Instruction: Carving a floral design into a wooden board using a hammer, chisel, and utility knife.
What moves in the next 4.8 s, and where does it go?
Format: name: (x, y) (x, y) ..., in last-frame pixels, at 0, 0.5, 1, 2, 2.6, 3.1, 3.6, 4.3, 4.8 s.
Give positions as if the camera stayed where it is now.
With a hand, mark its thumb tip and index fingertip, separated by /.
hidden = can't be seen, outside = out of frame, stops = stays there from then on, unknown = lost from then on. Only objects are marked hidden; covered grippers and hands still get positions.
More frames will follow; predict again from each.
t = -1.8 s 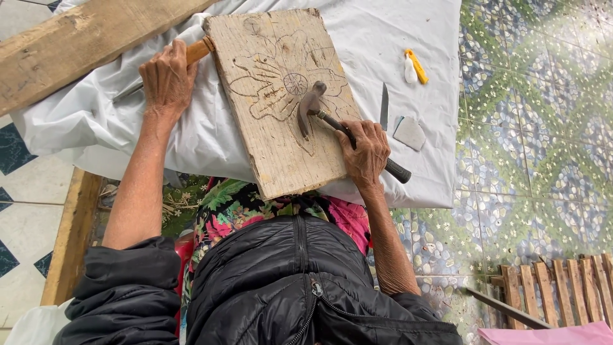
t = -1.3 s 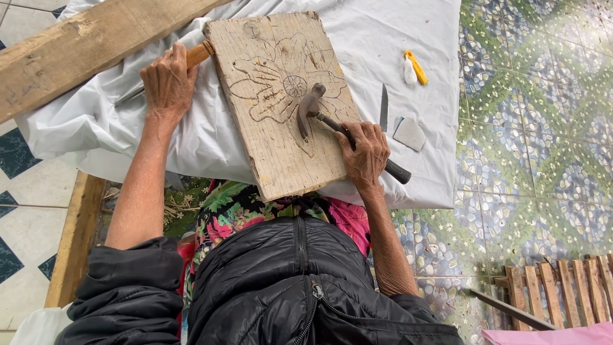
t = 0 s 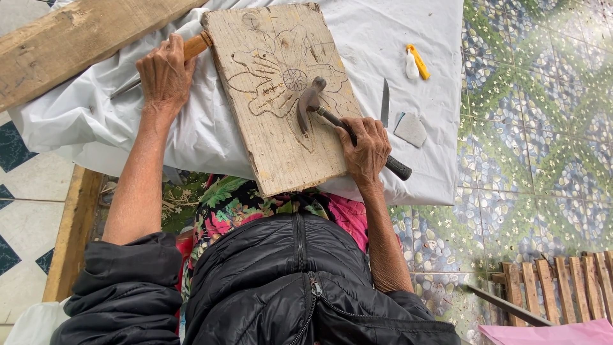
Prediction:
right hand: (336, 125)/(343, 122) (337, 125)/(344, 123) (337, 125)/(343, 122) (337, 125)/(343, 123) (338, 126)/(343, 121) (338, 125)/(344, 121) (337, 126)/(343, 122) (338, 125)/(343, 123) (330, 123)/(340, 100)

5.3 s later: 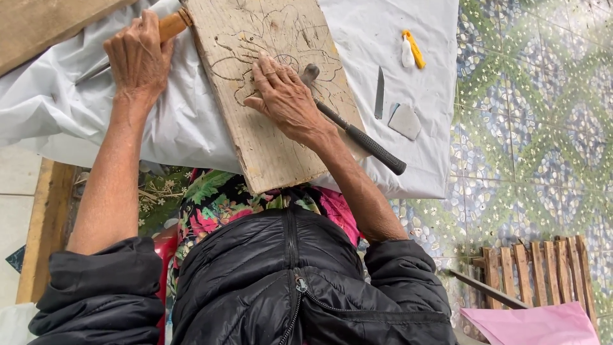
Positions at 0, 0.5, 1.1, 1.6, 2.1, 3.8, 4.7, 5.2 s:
wooden-handled chisel: (134, 50) (136, 51) (135, 48) (132, 52) (148, 63) hidden (149, 61) (149, 61)
folded grey sandpaper: (404, 121) (404, 121) (405, 120) (355, 73) (269, 39) (258, 74) (246, 82) (230, 102)
left hand: (169, 38)/(151, 28) (172, 38)/(152, 29) (170, 38)/(151, 32) (174, 40)/(152, 36) (197, 49)/(192, 28) unknown
right hand: (246, 103)/(254, 63) (252, 115)/(237, 95) (394, 125)/(412, 104) (344, 80)/(355, 69) (270, 39)/(270, 39) (267, 67)/(260, 75) (258, 64)/(250, 72) (237, 86)/(226, 91)

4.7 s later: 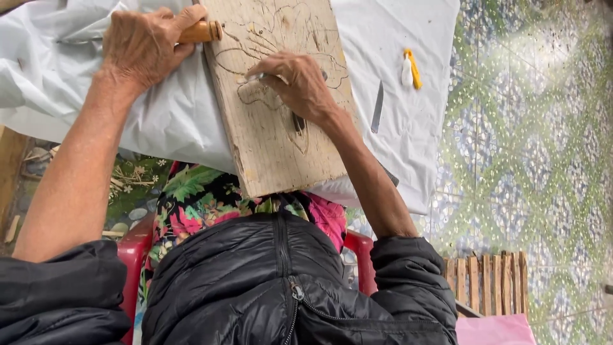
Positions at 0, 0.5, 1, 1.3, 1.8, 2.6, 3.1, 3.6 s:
folded grey sandpaper: (253, 78) (234, 97) (276, 22) (259, 45) (264, 28) (258, 41) (262, 49) (263, 33)
right hand: (266, 59)/(256, 66) (241, 80)/(229, 84) (273, 28)/(272, 23) (259, 33)/(260, 38) (271, 28)/(266, 33) (265, 31)/(262, 37) (270, 35)/(264, 42) (274, 43)/(268, 31)

